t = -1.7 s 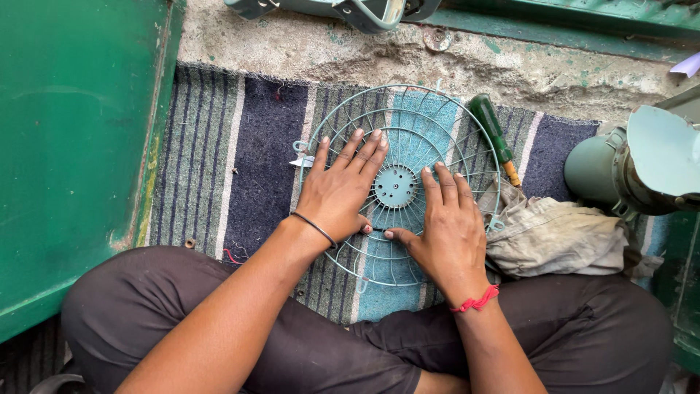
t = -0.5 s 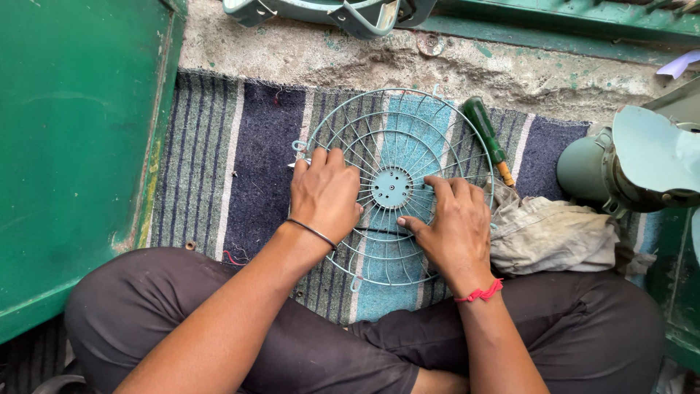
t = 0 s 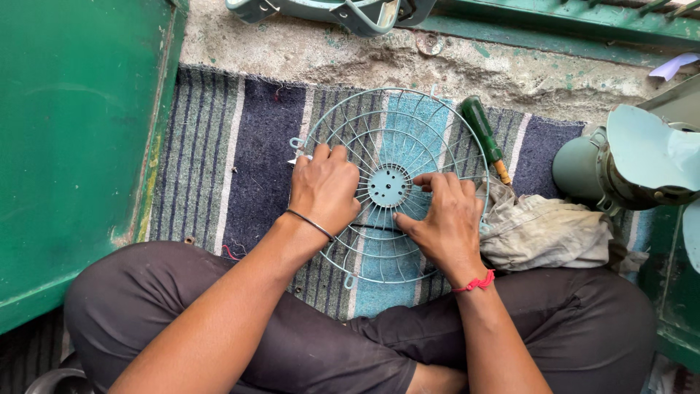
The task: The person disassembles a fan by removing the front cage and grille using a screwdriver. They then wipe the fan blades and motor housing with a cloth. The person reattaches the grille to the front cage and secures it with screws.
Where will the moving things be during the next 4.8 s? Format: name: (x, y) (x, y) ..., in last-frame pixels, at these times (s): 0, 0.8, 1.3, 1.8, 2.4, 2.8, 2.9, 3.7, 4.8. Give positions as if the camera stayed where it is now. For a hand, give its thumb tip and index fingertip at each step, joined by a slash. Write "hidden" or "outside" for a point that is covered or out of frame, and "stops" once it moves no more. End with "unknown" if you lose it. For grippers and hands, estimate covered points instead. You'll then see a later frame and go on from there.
small metal screw: hidden hidden hidden hidden hidden hidden hidden (397, 188) (389, 176)
left hand: (348, 198)/(344, 185) (347, 196)/(347, 185) (347, 196)/(346, 185) (346, 196)/(347, 186) (300, 140)/(304, 129) (239, 167)/(219, 149) (227, 153)/(221, 141) (386, 188)/(371, 173) (375, 203)/(383, 180)
right hand: (398, 218)/(418, 183) (397, 219)/(418, 184) (397, 218)/(418, 185) (398, 219)/(417, 186) (406, 208)/(424, 179) (419, 192)/(429, 181) (427, 190)/(436, 184) (403, 200)/(405, 193) (393, 179)/(396, 175)

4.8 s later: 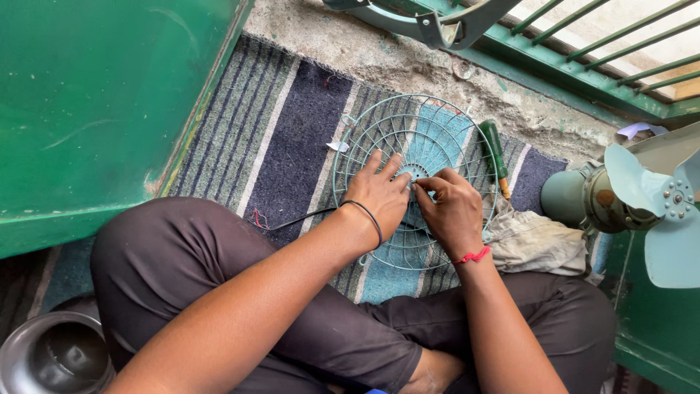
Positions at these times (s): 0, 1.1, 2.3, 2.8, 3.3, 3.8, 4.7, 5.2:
light blue wire fan grille: (411, 181) (408, 179) (411, 178) (411, 180) (423, 195) (424, 207) (424, 198) (425, 199)
green-handled screwdriver: (497, 160) (497, 160) (497, 160) (497, 160) (503, 166) (562, 162) (508, 206) (503, 204)
left hand: (395, 205)/(404, 185) (392, 207)/(401, 186) (394, 207)/(398, 191) (393, 207)/(397, 192) (390, 193)/(399, 186) (389, 205)/(404, 191) (397, 243)/(418, 207) (396, 244)/(419, 208)
right hand: (417, 186)/(420, 183) (413, 183)/(416, 180) (414, 183)/(419, 182) (413, 184)/(418, 181) (519, 184)/(517, 159) (544, 185)/(578, 174) (488, 219)/(511, 199) (485, 218)/(507, 196)

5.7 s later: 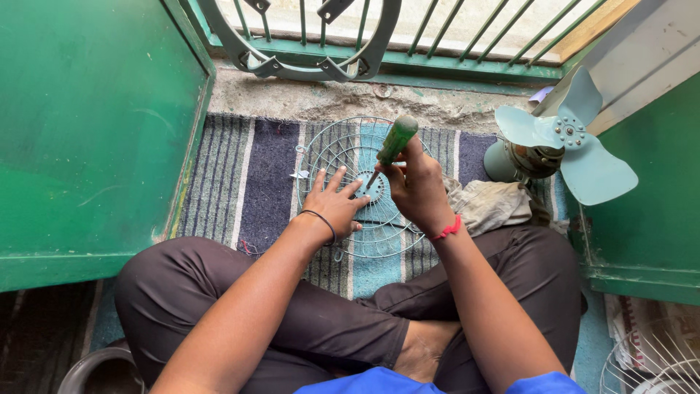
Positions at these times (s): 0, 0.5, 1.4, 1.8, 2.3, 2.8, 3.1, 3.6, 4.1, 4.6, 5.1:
green-handled screwdriver: (389, 151) (390, 166) (433, 153) (395, 151) (388, 154) (384, 151) (384, 157) (398, 161) (401, 166) (426, 157) (418, 155)
left hand: (359, 232)/(370, 198) (359, 231)/(369, 198) (359, 229)/(368, 200) (359, 226)/(368, 201) (375, 173)/(375, 175) (385, 175)/(380, 166) (388, 174)/(379, 170) (392, 171)/(393, 158) (381, 184)/(380, 166) (361, 224)/(360, 164) (349, 220)/(367, 164)
right hand: (384, 162)/(394, 137) (361, 172)/(376, 166) (405, 154)/(415, 152) (363, 167)/(388, 168) (361, 170)/(382, 157) (362, 155)/(385, 136) (386, 154)/(383, 121) (387, 147)/(404, 121) (417, 152)/(410, 131) (421, 154)/(427, 140) (409, 154)/(414, 140)

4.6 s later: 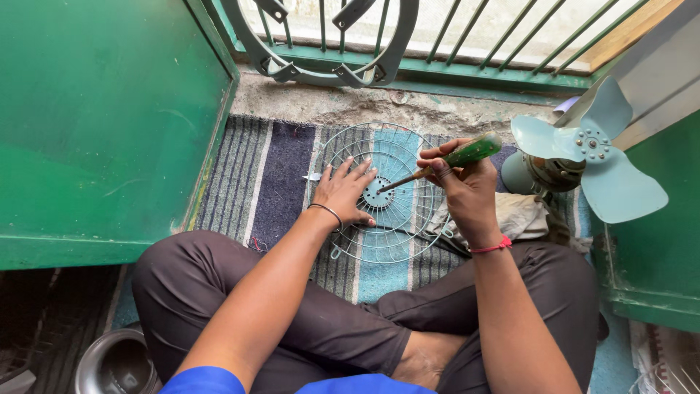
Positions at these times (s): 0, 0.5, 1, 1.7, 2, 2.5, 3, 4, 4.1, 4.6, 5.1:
green-handled screwdriver: (441, 165) (432, 163) (430, 164) (410, 169) (409, 167) (411, 165) (411, 165) (403, 157) (403, 158) (394, 155) (389, 160)
left hand: (374, 230)/(376, 170) (362, 225)/(383, 170) (362, 224)/(384, 170) (362, 224)/(384, 170) (359, 222)/(385, 174) (362, 205)/(394, 182) (360, 221)/(384, 178) (360, 221)/(384, 176) (359, 220)/(381, 175) (393, 173)/(394, 172) (391, 174)/(397, 168)
right hand: (436, 161)/(443, 148) (424, 162)/(430, 148) (416, 164)/(426, 150) (392, 169)/(404, 157) (391, 169)/(400, 155) (394, 170)/(403, 155) (394, 168)/(404, 153) (380, 157)/(396, 149) (381, 156)/(399, 148) (390, 150)/(383, 130) (390, 144)/(385, 111)

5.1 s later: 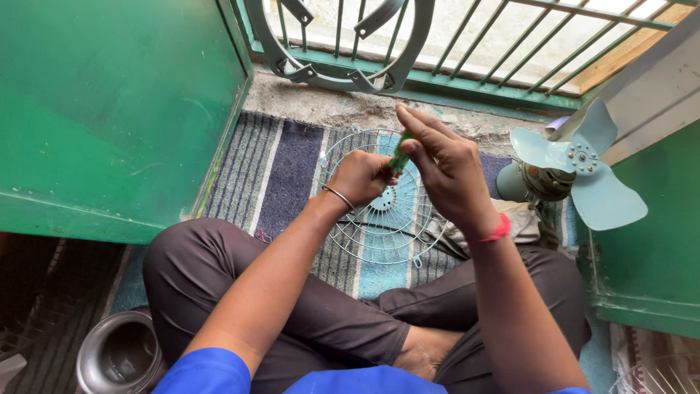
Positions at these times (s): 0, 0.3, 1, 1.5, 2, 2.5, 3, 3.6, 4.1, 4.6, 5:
green-handled screwdriver: (398, 162) (400, 162) (404, 162) (404, 168) (397, 172) (404, 170) (409, 170) (402, 173) (404, 194) (400, 174) (387, 173)
left hand: (396, 178)/(402, 172) (394, 178)/(403, 175) (397, 184)/(403, 178) (367, 235)/(371, 172) (370, 236)/(373, 173) (373, 236)/(374, 173) (373, 238)/(374, 174) (375, 238)/(375, 173) (375, 238)/(375, 174) (375, 240)/(376, 176) (374, 239)/(374, 180)
right hand: (404, 144)/(402, 113) (404, 145)/(407, 119) (419, 149)/(415, 126) (405, 149)/(420, 134) (395, 160)/(412, 141) (399, 153)/(419, 137) (419, 158)/(417, 135) (412, 161)/(406, 138) (407, 198)/(404, 177) (399, 170)/(400, 156) (389, 166)/(408, 148)

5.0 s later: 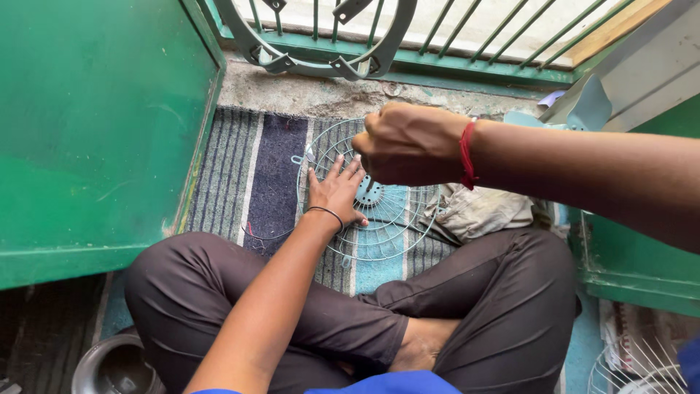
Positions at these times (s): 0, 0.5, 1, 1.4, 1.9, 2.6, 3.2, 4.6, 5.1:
green-handled screwdriver: (377, 170) (396, 167) (405, 182) (405, 183) (413, 182) (413, 179) (399, 176) (421, 176) (413, 197)
right hand: (379, 162)/(399, 143) (402, 174)/(416, 159) (420, 186)/(421, 174) (419, 193)/(428, 187) (434, 186)/(433, 177) (434, 178)/(427, 172) (410, 181)/(423, 171) (437, 180)/(436, 179) (421, 209)/(425, 195)

